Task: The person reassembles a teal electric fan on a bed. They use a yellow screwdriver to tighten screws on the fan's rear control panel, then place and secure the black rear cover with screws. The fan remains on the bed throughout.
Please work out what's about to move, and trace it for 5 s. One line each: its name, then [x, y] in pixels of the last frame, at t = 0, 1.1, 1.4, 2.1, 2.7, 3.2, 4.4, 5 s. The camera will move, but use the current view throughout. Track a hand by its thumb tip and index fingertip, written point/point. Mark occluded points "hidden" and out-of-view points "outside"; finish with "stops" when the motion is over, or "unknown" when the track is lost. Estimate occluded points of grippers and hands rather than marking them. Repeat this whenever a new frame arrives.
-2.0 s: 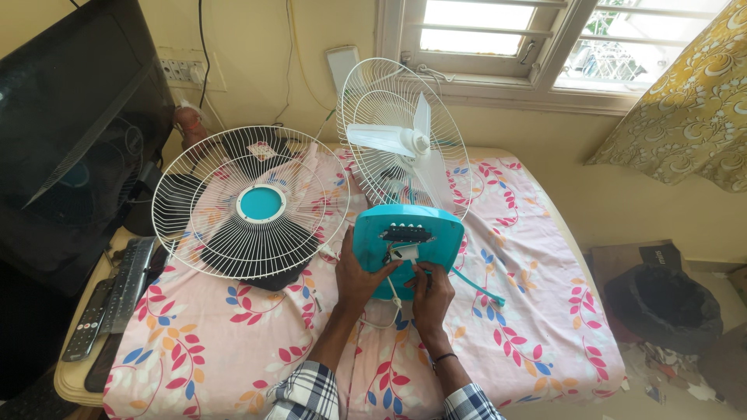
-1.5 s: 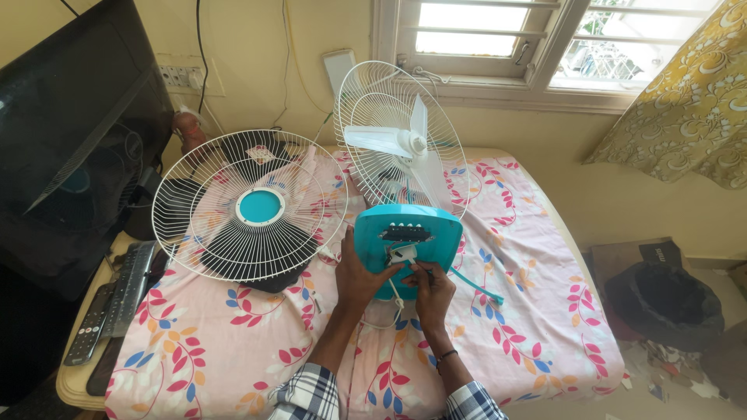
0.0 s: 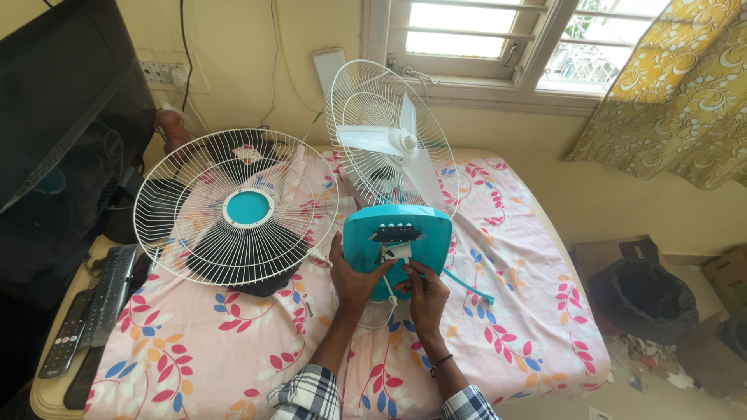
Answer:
yellow screwdriver: hidden hidden [429, 305] [446, 309] [415, 302] [414, 295] stops
right hand: [410, 270]/[408, 263] [430, 295]/[432, 286] [418, 307]/[432, 288] [441, 309]/[452, 298] [414, 307]/[420, 294] [415, 309]/[418, 289] [410, 304]/[417, 288] [415, 298]/[409, 287]

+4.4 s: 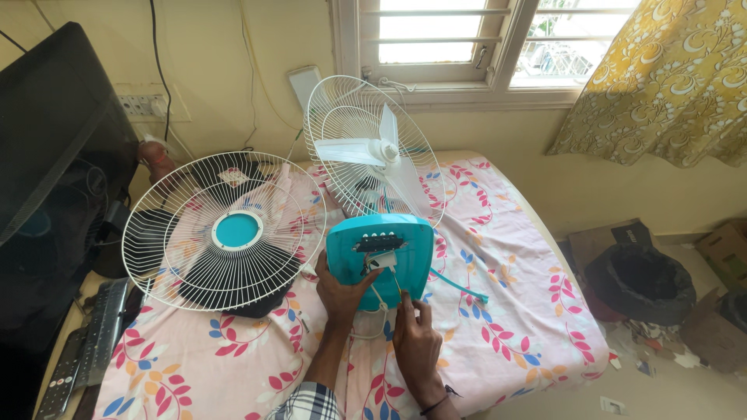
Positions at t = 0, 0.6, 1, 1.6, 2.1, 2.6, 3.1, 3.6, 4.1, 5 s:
right hand: [400, 308]/[406, 292] [405, 302]/[399, 292] [409, 298]/[406, 298] [403, 294]/[404, 295] [404, 298]/[410, 294] [405, 294]/[404, 296] [402, 302]/[407, 300] [402, 299]/[407, 293] [415, 293]/[399, 292] [412, 293]/[398, 292]

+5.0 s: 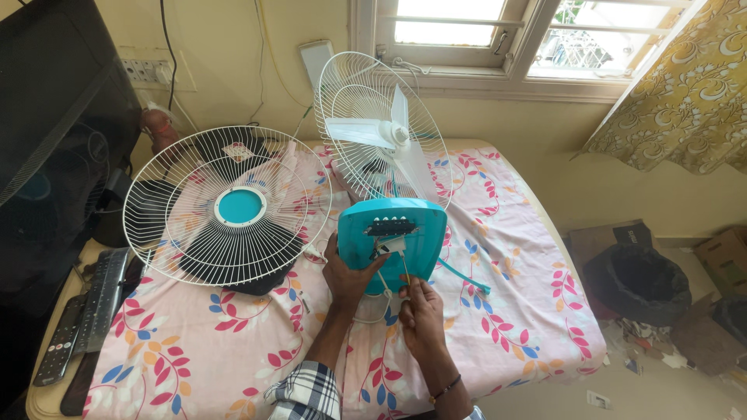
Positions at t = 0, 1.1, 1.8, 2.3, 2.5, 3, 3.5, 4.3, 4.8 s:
right hand: [418, 280]/[404, 278] [410, 277]/[406, 272] [407, 286]/[409, 284] [405, 288]/[407, 281] [404, 284]/[407, 284] [419, 281]/[410, 282] [406, 284]/[411, 286] [404, 278]/[406, 274] [420, 277]/[411, 278]

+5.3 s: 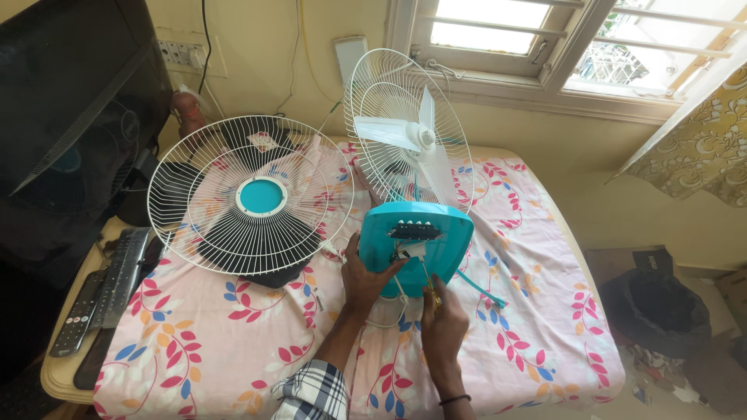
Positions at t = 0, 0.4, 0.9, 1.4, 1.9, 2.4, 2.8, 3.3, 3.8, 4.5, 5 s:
yellow screwdriver: [432, 289] [429, 285] [424, 290] [425, 275] [427, 282] [425, 289] [440, 292] [425, 277] stops
right hand: [426, 289]/[434, 277] [425, 281]/[426, 271] [437, 285]/[423, 289] [423, 291]/[428, 274] [427, 280]/[420, 275] [437, 284]/[426, 281] [430, 292]/[440, 275] [427, 295]/[431, 273] [427, 297]/[429, 275] [422, 289]/[428, 271] [425, 283]/[419, 270]

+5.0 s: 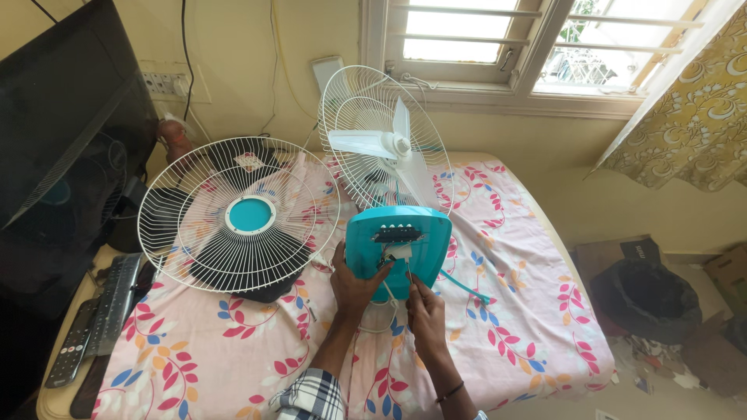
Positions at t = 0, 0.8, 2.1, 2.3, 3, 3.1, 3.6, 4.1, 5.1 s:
yellow screwdriver: [411, 281] [411, 282] [413, 287] [412, 290] [447, 281] [445, 287] [448, 295] stops
white power cord: [394, 303] [394, 303] [394, 303] [394, 303] [394, 303] [394, 303] [394, 303] [374, 294] [370, 298]
left hand: [390, 266]/[342, 241] [388, 265]/[341, 241] [386, 265]/[340, 241] [388, 268]/[342, 243] [340, 253]/[334, 239] [337, 254]/[334, 241] [349, 253]/[344, 248] [341, 258]/[339, 249] [289, 302]/[290, 291]
right hand: [413, 287]/[407, 275] [409, 290]/[414, 288] [411, 283]/[410, 285] [410, 290]/[410, 290] [443, 281]/[448, 275] [439, 285]/[442, 277] [445, 289]/[446, 284] [381, 296]/[377, 290] [361, 314]/[357, 307]

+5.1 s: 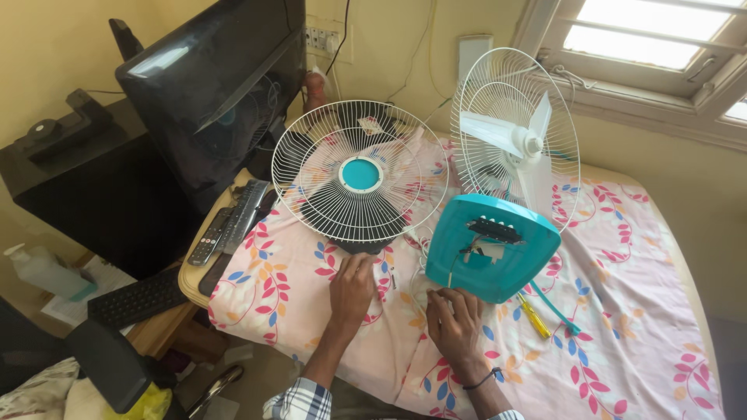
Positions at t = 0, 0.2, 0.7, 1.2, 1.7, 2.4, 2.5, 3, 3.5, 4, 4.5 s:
black plastic fan cover: [358, 222] [353, 225] [351, 221] [354, 241] [357, 270] [377, 294] [378, 299] [371, 308] [373, 308] [367, 321] [377, 303]
white power cord: [447, 288] [438, 279] [440, 275] [440, 273] [437, 279] [445, 297] [446, 299] [451, 304] [454, 292] [458, 284] [475, 313]
left hand: [369, 265]/[372, 256] [361, 267]/[364, 248] [367, 261]/[371, 244] [378, 282]/[383, 266] [383, 307]/[389, 293] [364, 255]/[367, 238] [356, 249]/[358, 243] [327, 293]/[330, 282] [341, 297]/[337, 288] [327, 313]/[321, 300] [331, 302]/[330, 286]
right hand: [433, 300]/[432, 292] [421, 295]/[420, 286] [414, 293]/[415, 283] [416, 291]/[415, 280] [406, 290]/[397, 270] [402, 306]/[394, 299] [404, 315]/[399, 301] [400, 323]/[396, 316] [435, 320]/[424, 291] [442, 322]/[432, 292] [473, 313]/[479, 306]

